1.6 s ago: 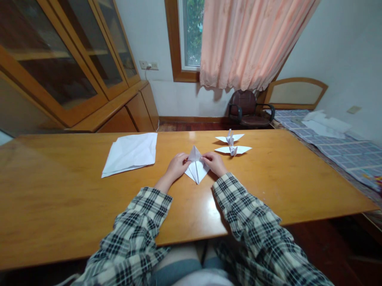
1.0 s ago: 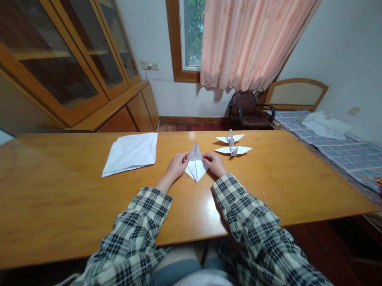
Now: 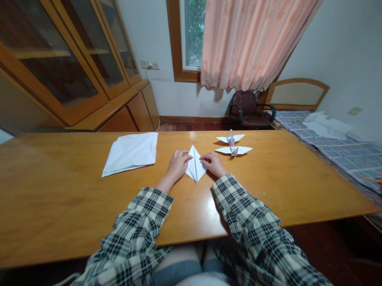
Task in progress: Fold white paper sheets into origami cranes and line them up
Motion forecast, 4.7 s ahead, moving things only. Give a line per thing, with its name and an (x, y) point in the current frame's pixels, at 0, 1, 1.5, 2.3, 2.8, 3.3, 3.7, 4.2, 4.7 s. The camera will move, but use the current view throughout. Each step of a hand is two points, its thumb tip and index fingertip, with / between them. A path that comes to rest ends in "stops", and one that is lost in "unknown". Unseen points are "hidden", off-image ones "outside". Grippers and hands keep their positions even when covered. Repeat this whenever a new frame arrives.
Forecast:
partly folded white origami paper: (195, 164) (195, 164) (196, 164) (196, 163) (196, 162) (199, 153) (196, 147) (192, 151) (196, 152)
left hand: (188, 160)/(193, 159) (198, 170)/(196, 157) (200, 172)/(196, 157) (200, 172)/(196, 155) (199, 168)/(196, 152) (204, 170)/(200, 150) (193, 158)/(195, 147) (192, 153)/(192, 150) (196, 156)/(195, 152)
right hand: (201, 161)/(199, 160) (200, 161)/(199, 159) (200, 161)/(199, 159) (200, 159)/(202, 160) (201, 156)/(202, 157) (202, 152)/(205, 150) (201, 153)/(199, 147) (204, 151)/(206, 144) (203, 151)/(200, 152)

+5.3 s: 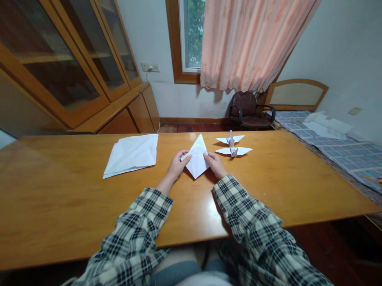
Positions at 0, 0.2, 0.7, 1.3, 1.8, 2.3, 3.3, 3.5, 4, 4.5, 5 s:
left hand: (192, 156)/(190, 154) (193, 158)/(190, 154) (194, 158)/(189, 158) (190, 161)/(189, 158) (190, 166)/(198, 163) (193, 167)/(198, 163) (199, 175)/(199, 162) (198, 176)/(200, 162) (197, 178)/(199, 160) (197, 171)/(198, 159) (198, 176)/(199, 159)
right hand: (203, 154)/(200, 156) (203, 154)/(201, 157) (201, 155)/(200, 157) (202, 160)/(201, 158) (202, 161)/(201, 160) (206, 160)/(202, 160) (207, 164)/(204, 163) (205, 163)/(203, 162) (202, 161)/(201, 161) stops

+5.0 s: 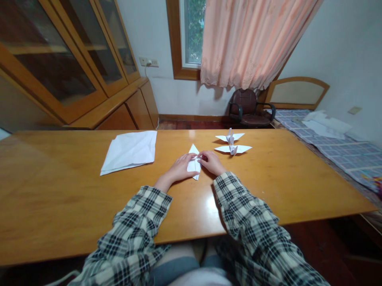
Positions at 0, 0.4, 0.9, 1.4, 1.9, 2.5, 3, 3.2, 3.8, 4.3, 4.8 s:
left hand: (197, 173)/(197, 157) (197, 175)/(197, 162) (198, 178)/(197, 161) (197, 180)/(197, 162) stops
right hand: (199, 161)/(198, 158) (198, 163)/(199, 162) (197, 172)/(200, 166) (197, 171)/(200, 167) (200, 163)/(202, 164) (203, 159)/(204, 161) (203, 158)/(205, 161) (203, 158)/(205, 161) (201, 162)/(204, 163) (198, 169)/(205, 169) (196, 173)/(202, 168)

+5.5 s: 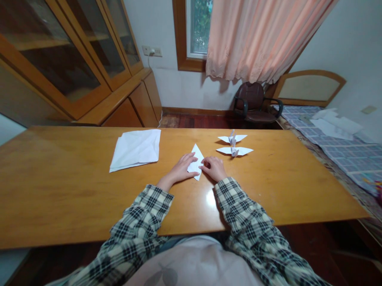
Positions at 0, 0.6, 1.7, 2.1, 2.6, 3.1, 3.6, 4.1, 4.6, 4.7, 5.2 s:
left hand: (198, 174)/(198, 161) (185, 158)/(179, 164) (191, 165)/(184, 166) (188, 161)/(185, 167) (188, 160)/(184, 168) (189, 165)/(188, 162) (190, 163)/(192, 163) (192, 160)/(189, 163) (194, 160)/(191, 161) stops
right hand: (200, 166)/(202, 164) (200, 167)/(202, 165) (200, 166)/(202, 164) (199, 165)/(202, 164) (199, 167)/(199, 163) (199, 167)/(196, 165) (199, 170)/(193, 170) (192, 174)/(196, 170) (193, 175)/(197, 164) (193, 175)/(197, 164) (195, 172)/(197, 168)

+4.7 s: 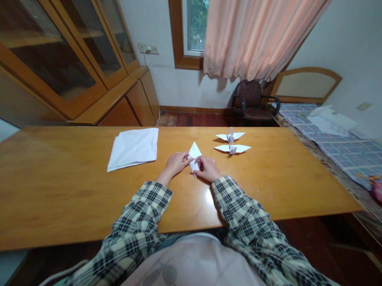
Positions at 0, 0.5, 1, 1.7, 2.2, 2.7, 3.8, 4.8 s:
left hand: (193, 158)/(189, 160) (194, 159)/(190, 157) (193, 158)/(189, 158) (189, 159)/(187, 159) (188, 161)/(186, 159) (190, 164)/(190, 163) (194, 172)/(192, 165) (195, 177)/(192, 166)
right hand: (191, 173)/(196, 162) (193, 171)/(196, 166) (194, 170)/(193, 169) (194, 170)/(193, 169) (194, 169)/(193, 168) stops

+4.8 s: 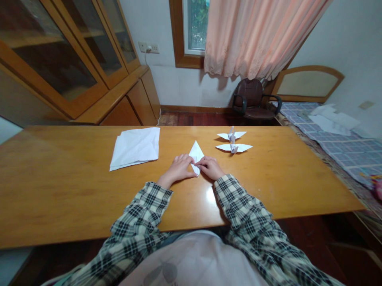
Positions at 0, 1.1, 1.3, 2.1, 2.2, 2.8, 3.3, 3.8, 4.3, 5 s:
left hand: (197, 176)/(194, 165) (195, 166)/(194, 158) (194, 166)/(192, 159) (195, 162)/(190, 161) (194, 160)/(190, 161) (189, 163)/(187, 161) (188, 164)/(195, 160) (192, 169)/(196, 161) (193, 175)/(196, 161) (192, 170)/(191, 166)
right hand: (198, 166)/(195, 166) (199, 164)/(199, 155) (199, 162)/(199, 156) (201, 157)/(203, 158) (201, 158)/(203, 158) (206, 161)/(203, 160) stops

